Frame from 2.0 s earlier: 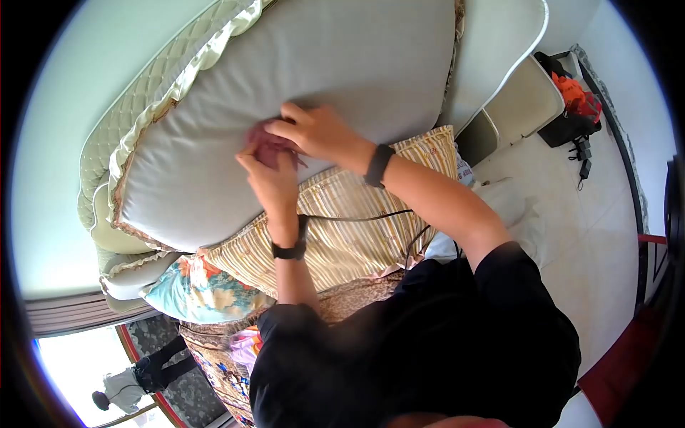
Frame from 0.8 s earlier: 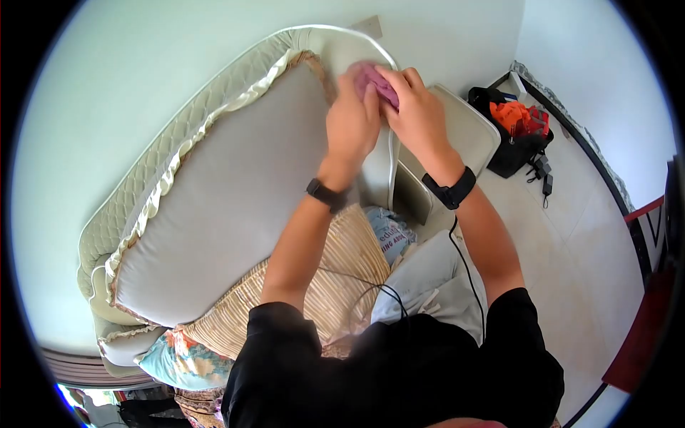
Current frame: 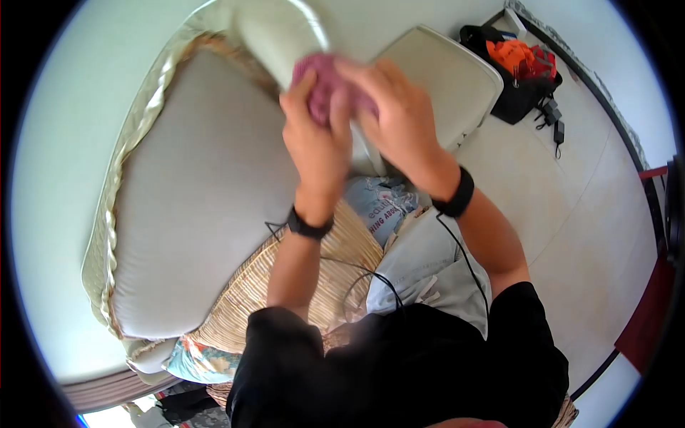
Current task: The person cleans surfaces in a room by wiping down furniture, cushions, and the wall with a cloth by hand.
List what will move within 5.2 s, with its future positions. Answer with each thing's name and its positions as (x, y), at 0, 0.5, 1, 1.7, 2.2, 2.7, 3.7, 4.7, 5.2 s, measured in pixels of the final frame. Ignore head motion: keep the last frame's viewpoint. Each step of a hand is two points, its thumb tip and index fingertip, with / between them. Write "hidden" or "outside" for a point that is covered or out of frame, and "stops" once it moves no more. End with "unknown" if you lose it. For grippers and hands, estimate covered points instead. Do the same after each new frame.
maroon cleaning cloth: (330, 89) (430, 128) (401, 107) (421, 113) (442, 95) (467, 46) (468, 49) (460, 100) (419, 107)
left hand: (340, 89)/(310, 72) (431, 138)/(420, 120) (403, 108)/(396, 98) (426, 121)/(414, 114) (446, 98)/(433, 92) (465, 52)/(457, 45) (469, 51)/(460, 47) (461, 107)/(452, 104) (420, 106)/(410, 106)
right hand: (351, 97)/(346, 68) (437, 134)/(434, 117) (408, 114)/(406, 107) (430, 113)/(429, 110) (449, 95)/(445, 92) (470, 48)/(464, 39) (475, 53)/(465, 43) (465, 100)/(458, 92) (424, 107)/(421, 103)

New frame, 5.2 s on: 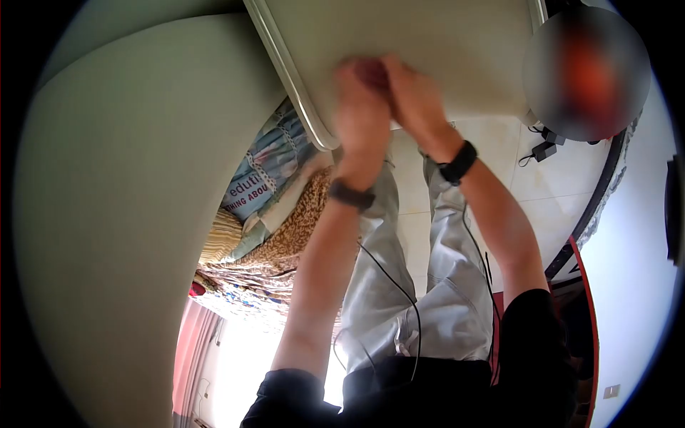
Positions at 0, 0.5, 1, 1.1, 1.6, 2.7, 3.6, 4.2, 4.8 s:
maroon cleaning cloth: (370, 76) (421, 100) (371, 38) (420, 21) (468, 103) (339, 19) (472, 29) (492, 53) (510, 297)
left hand: (372, 80)/(357, 62) (420, 110)/(414, 85) (374, 41)/(357, 20) (417, 22)/(405, 0) (460, 108)/(459, 82) (351, 27)/(328, 15) (473, 36)/(450, 8) (495, 54)/(473, 37) (501, 298)/(510, 268)
right hand: (382, 80)/(383, 67) (421, 109)/(434, 98) (383, 44)/(387, 32) (421, 31)/(427, 20) (463, 109)/(472, 94) (356, 15)/(351, 2) (480, 33)/(474, 14) (503, 58)/(502, 46) (516, 308)/(528, 293)

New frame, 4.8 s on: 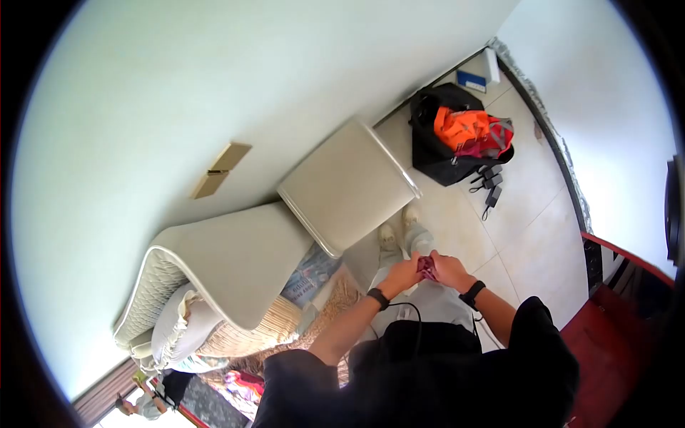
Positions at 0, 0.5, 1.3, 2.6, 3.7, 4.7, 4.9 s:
maroon cleaning cloth: (426, 267) (485, 286) (637, 193) hidden hidden hidden hidden
left hand: (424, 272)/(417, 255) (479, 292)/(482, 267) (635, 204)/(635, 168) unknown
right hand: (429, 269)/(433, 259) (493, 298)/(496, 278) (639, 215)/(640, 182) unknown

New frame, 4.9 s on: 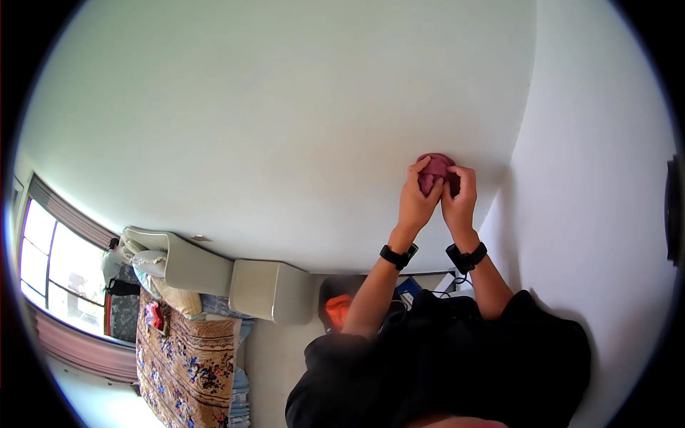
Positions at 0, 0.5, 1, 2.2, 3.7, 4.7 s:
maroon cleaning cloth: (437, 174) (484, 137) (443, 186) (367, 167) (412, 201) (482, 182)
left hand: (438, 180)/(426, 159) (487, 145)/(475, 115) (447, 192)/(432, 173) (370, 165)/(353, 158) (416, 203)/(402, 188) (480, 190)/(477, 167)
right hand: (448, 179)/(450, 167) (485, 151)/(495, 133) (450, 190)/(453, 179) (385, 171)/(375, 154) (423, 205)/(420, 193) (485, 186)/(487, 177)

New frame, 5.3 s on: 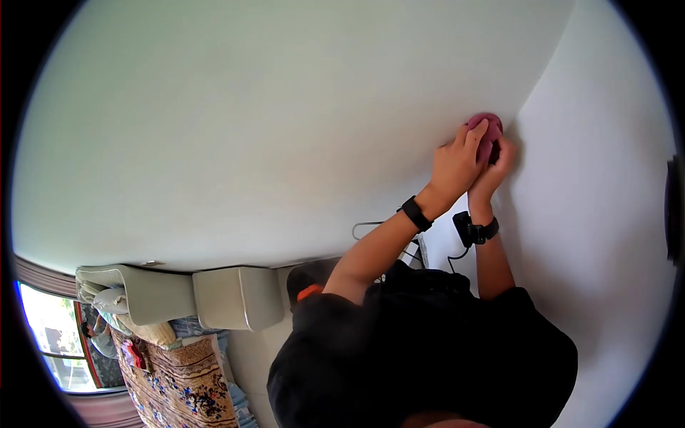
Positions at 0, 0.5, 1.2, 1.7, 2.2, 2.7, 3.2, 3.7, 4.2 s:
maroon cleaning cloth: (487, 137) (458, 148) (389, 139) (454, 192) (568, 387) (550, 390) (560, 420) outside (546, 367)
left hand: (486, 149)/(481, 121) (461, 159)/(449, 130) (407, 147)/(370, 116) (452, 203)/(447, 176) (552, 391)/(575, 391) (540, 391)/(559, 386) (552, 418)/(572, 416) outside (529, 363)/(549, 347)
right hand: (483, 140)/(492, 132) (460, 153)/(466, 141) (407, 138)/(407, 119) (473, 209)/(476, 190) (549, 399)/(566, 398) (537, 399)/(553, 397) outside outside (544, 386)/(556, 383)

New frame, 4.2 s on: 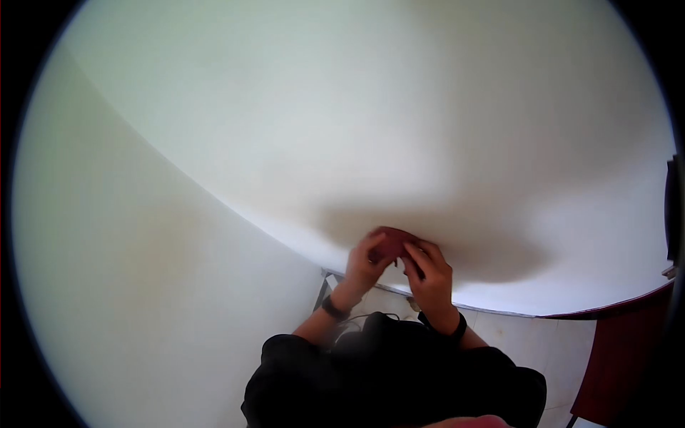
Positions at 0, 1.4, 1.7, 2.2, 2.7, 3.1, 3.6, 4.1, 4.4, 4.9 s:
maroon cleaning cloth: (395, 246) (380, 251) (416, 246) (391, 254) (284, 208) (291, 212) (308, 213) (292, 190) (322, 219) (368, 231)
left hand: (394, 259)/(384, 233) (383, 257)/(370, 237) (416, 256)/(403, 233) (398, 265)/(386, 245) (298, 214)/(275, 197) (310, 222)/(299, 203) (320, 218)/(312, 205) (302, 194)/(282, 178) (331, 225)/(327, 215) (373, 231)/(374, 226)
right hand: (407, 257)/(409, 243) (389, 274)/(392, 246) (421, 269)/(427, 240) (403, 262)/(399, 251) (293, 217)/(284, 203) (283, 219)/(272, 208) (308, 216)/(301, 202) (297, 199)/(290, 183) (322, 223)/(314, 212) (378, 241)/(372, 226)

